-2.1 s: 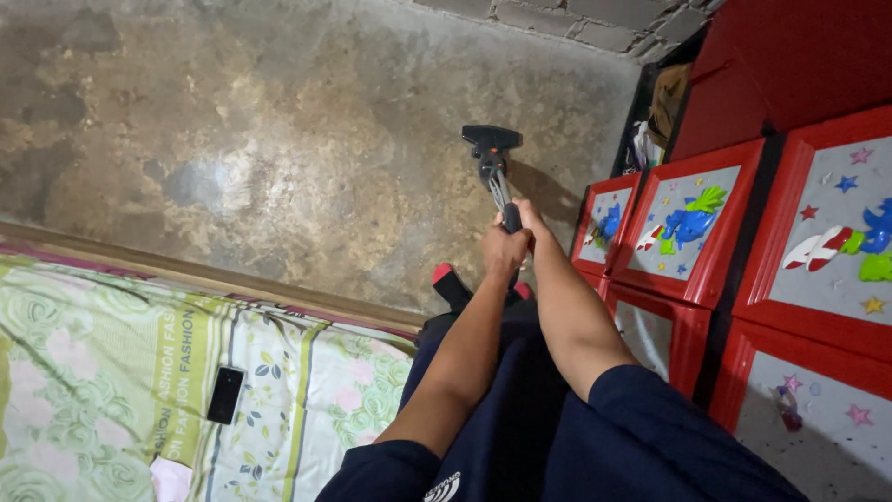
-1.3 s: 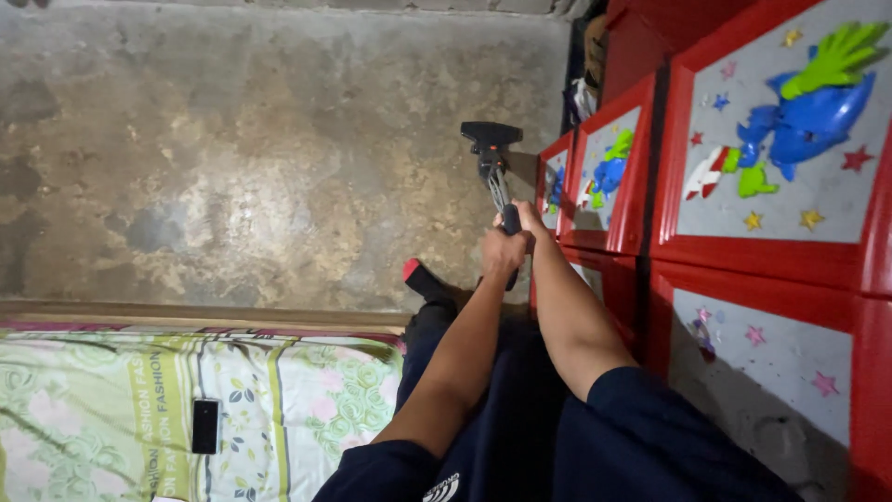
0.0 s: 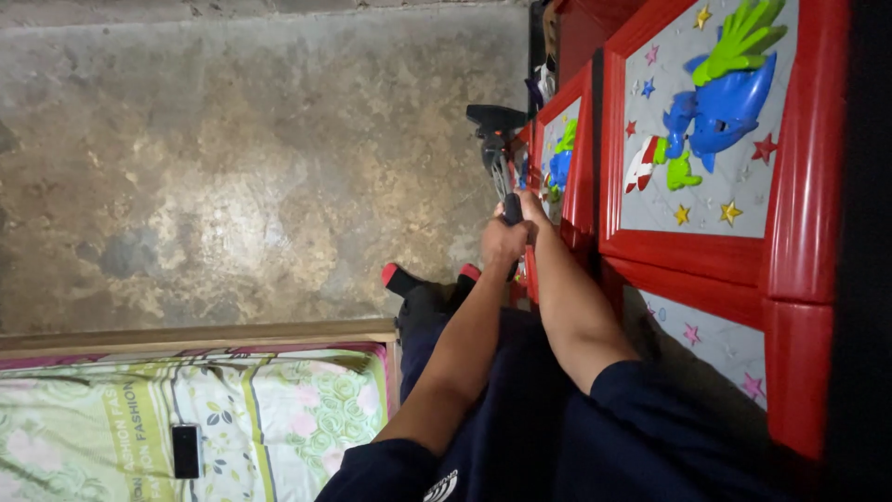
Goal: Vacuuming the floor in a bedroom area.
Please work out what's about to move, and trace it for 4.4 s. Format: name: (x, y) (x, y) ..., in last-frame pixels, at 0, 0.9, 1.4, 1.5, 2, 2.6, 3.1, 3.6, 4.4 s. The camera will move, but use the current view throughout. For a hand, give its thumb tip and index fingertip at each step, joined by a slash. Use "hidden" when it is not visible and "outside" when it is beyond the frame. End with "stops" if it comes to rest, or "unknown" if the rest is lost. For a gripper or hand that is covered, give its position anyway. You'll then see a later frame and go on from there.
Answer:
black and silver stick vacuum cleaner: (498, 165) (420, 197) (359, 235) (347, 243) (300, 285) (289, 309) (296, 308) (305, 312) (370, 282)
left hand: (530, 227)/(519, 231) (445, 263)/(447, 270) (386, 298)/(393, 304) (375, 306)/(383, 312) (334, 339)/(345, 348) (328, 362)/(342, 366) (337, 364)/(350, 369) (355, 356)/(363, 359) (407, 356)/(405, 347)
right hand: (513, 190)/(505, 201) (443, 216)/(439, 231) (390, 241)/(389, 256) (380, 247)/(379, 263) (337, 282)/(340, 304) (333, 297)/(338, 319) (342, 295)/(345, 319) (340, 307)/(341, 335) (404, 281)/(398, 300)

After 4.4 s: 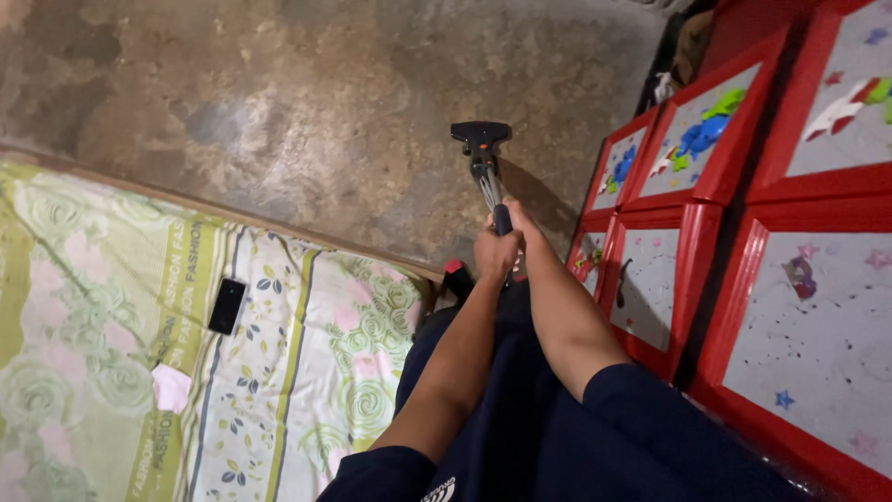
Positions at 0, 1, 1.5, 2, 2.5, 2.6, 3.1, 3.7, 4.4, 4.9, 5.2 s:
black and silver stick vacuum cleaner: (486, 173) (588, 205) (589, 222) (574, 210) (574, 160) (574, 154) (585, 128) (599, 93) (612, 19) (605, 16) (585, 46)
left hand: (518, 236)/(512, 233) (606, 277)/(594, 281) (610, 294)/(595, 292) (584, 279)/(574, 287) (589, 214)/(577, 218) (588, 204)/(576, 207) (610, 179)/(589, 185) (609, 144)/(587, 149) (583, 80)/(564, 95) (566, 85)/(548, 98) (545, 98)/(532, 109)
right hand: (502, 197)/(491, 212) (591, 230)/(576, 244) (587, 248)/(575, 260) (566, 234)/(551, 246) (572, 188)/(563, 196) (572, 183)/(563, 190) (585, 162)/(571, 171) (589, 134)/(575, 142) (583, 47)/(571, 48) (595, 44)/(579, 43) (566, 78)/(552, 75)

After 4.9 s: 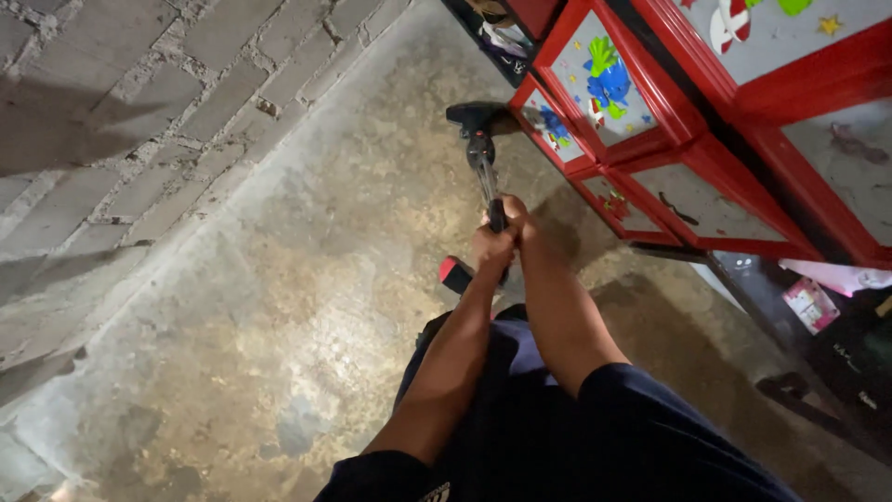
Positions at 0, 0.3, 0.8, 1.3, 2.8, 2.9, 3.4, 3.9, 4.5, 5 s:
black and silver stick vacuum cleaner: (482, 160) (488, 182) (501, 235) (494, 263) (499, 202) (501, 208) (522, 255) (554, 313) (569, 336) (585, 315)
left hand: (516, 223)/(512, 238) (514, 246)/(512, 258) (519, 313)/(508, 301) (500, 345)/(493, 343) (492, 279)/(484, 255) (493, 285)/(479, 276) (504, 332)/(497, 334) (528, 393)/(516, 390) (544, 416)/(531, 416) (556, 392)/(544, 389)
right hand: (506, 189)/(497, 203) (501, 209)/(492, 220) (503, 258)/(494, 264) (481, 285)/(481, 285) (500, 236)/(486, 241) (500, 242)/(487, 247) (509, 280)/(498, 281) (532, 329)/(517, 329) (545, 344)/(529, 346) (555, 329)/(541, 330)

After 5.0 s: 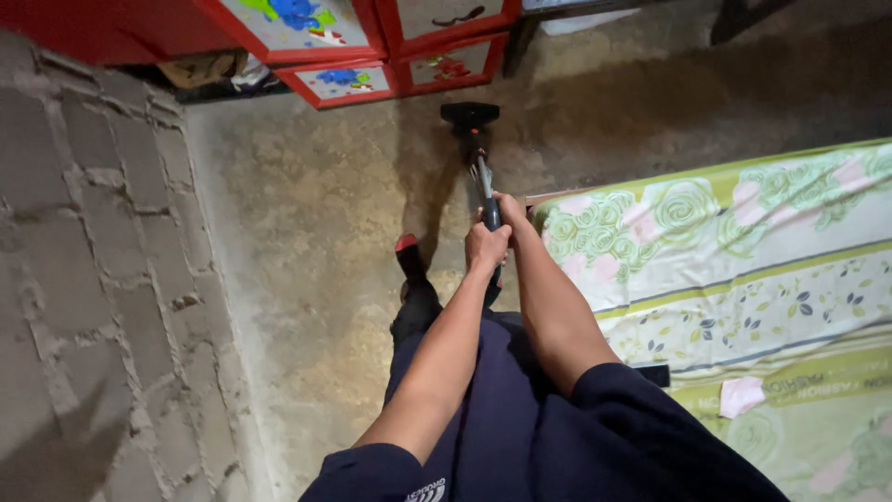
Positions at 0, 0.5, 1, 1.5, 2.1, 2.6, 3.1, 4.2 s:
black and silver stick vacuum cleaner: (478, 159) (456, 134) (449, 138) (455, 172) (445, 240) (428, 264) (402, 289) (372, 298)
left hand: (506, 229)/(501, 238) (466, 201)/(462, 212) (450, 209)/(446, 219) (448, 242)/(444, 252) (433, 320)/(427, 327) (406, 347)/(401, 354) (364, 374)/(362, 376) (331, 383)/(328, 387)
right hand: (491, 193)/(483, 205) (468, 177)/(461, 183) (459, 182)/(451, 186) (461, 205)/(453, 210) (448, 260)/(440, 266) (430, 282)/(417, 290) (401, 302)/(392, 309) (389, 308)/(379, 312)

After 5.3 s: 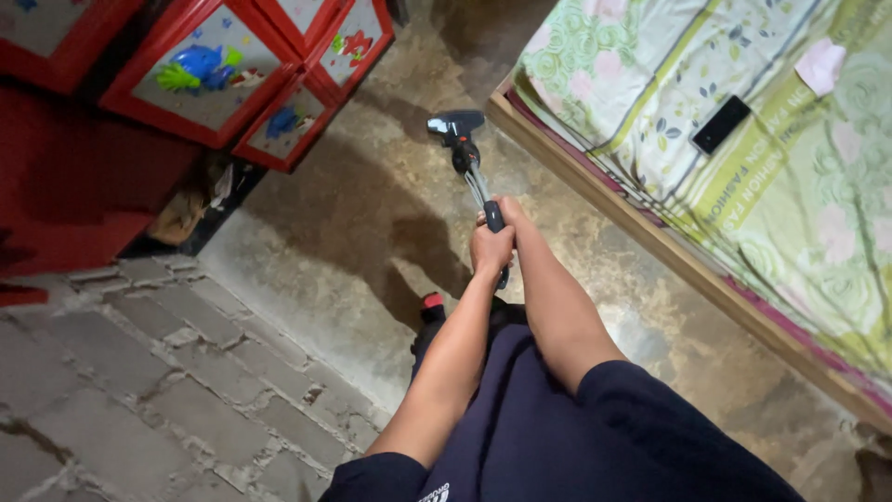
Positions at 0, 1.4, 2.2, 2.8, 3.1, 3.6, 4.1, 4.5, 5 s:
black and silver stick vacuum cleaner: (470, 166) (508, 241) (533, 231) (548, 222) (542, 229) (484, 252) (389, 258) (330, 272) (336, 280)
left hand: (510, 228)/(510, 242) (512, 318)/(502, 324) (550, 305)/(542, 316) (584, 291)/(572, 292) (563, 305)/(555, 314) (480, 334)/(477, 335) (397, 333)/(395, 339) (351, 338)/(352, 337) (363, 353)/(364, 363)
right hand: (490, 195)/(487, 205) (514, 267)/(505, 273) (537, 258)/(527, 263) (553, 243)/(544, 248) (542, 252)/(530, 258) (483, 271)/(470, 282) (405, 276)/(394, 291) (356, 287)/(348, 296) (373, 298)/(366, 310)

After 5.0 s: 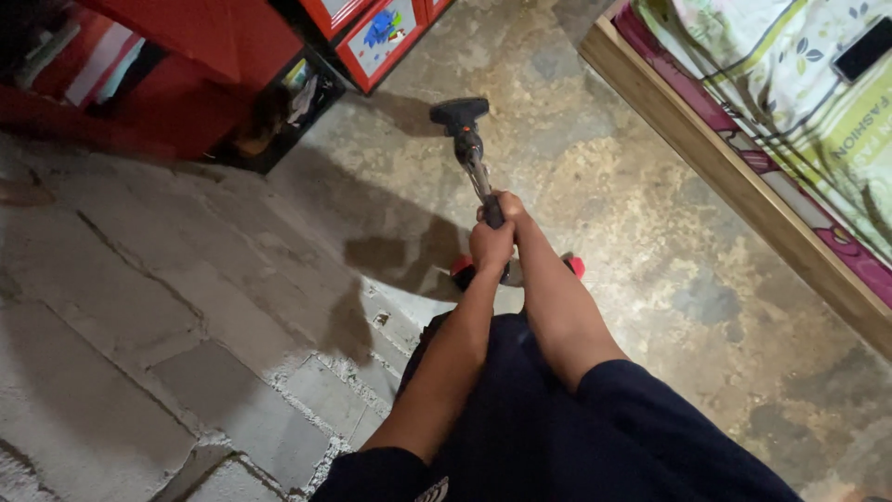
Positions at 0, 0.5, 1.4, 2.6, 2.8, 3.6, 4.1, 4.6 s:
black and silver stick vacuum cleaner: (472, 156) (495, 181) (562, 225) (545, 119) (548, 99) outside outside outside
left hand: (512, 220)/(506, 234) (542, 244)/(531, 247) (605, 295)/(599, 301) (578, 176)/(572, 187) (578, 160)/(573, 168) (585, 54)/(581, 69) outside outside
right hand: (492, 190)/(484, 202) (513, 210)/(505, 219) (563, 244)/(555, 253) (559, 139)/(541, 161) (564, 128)/(549, 155) (577, 38)/(560, 61) outside outside

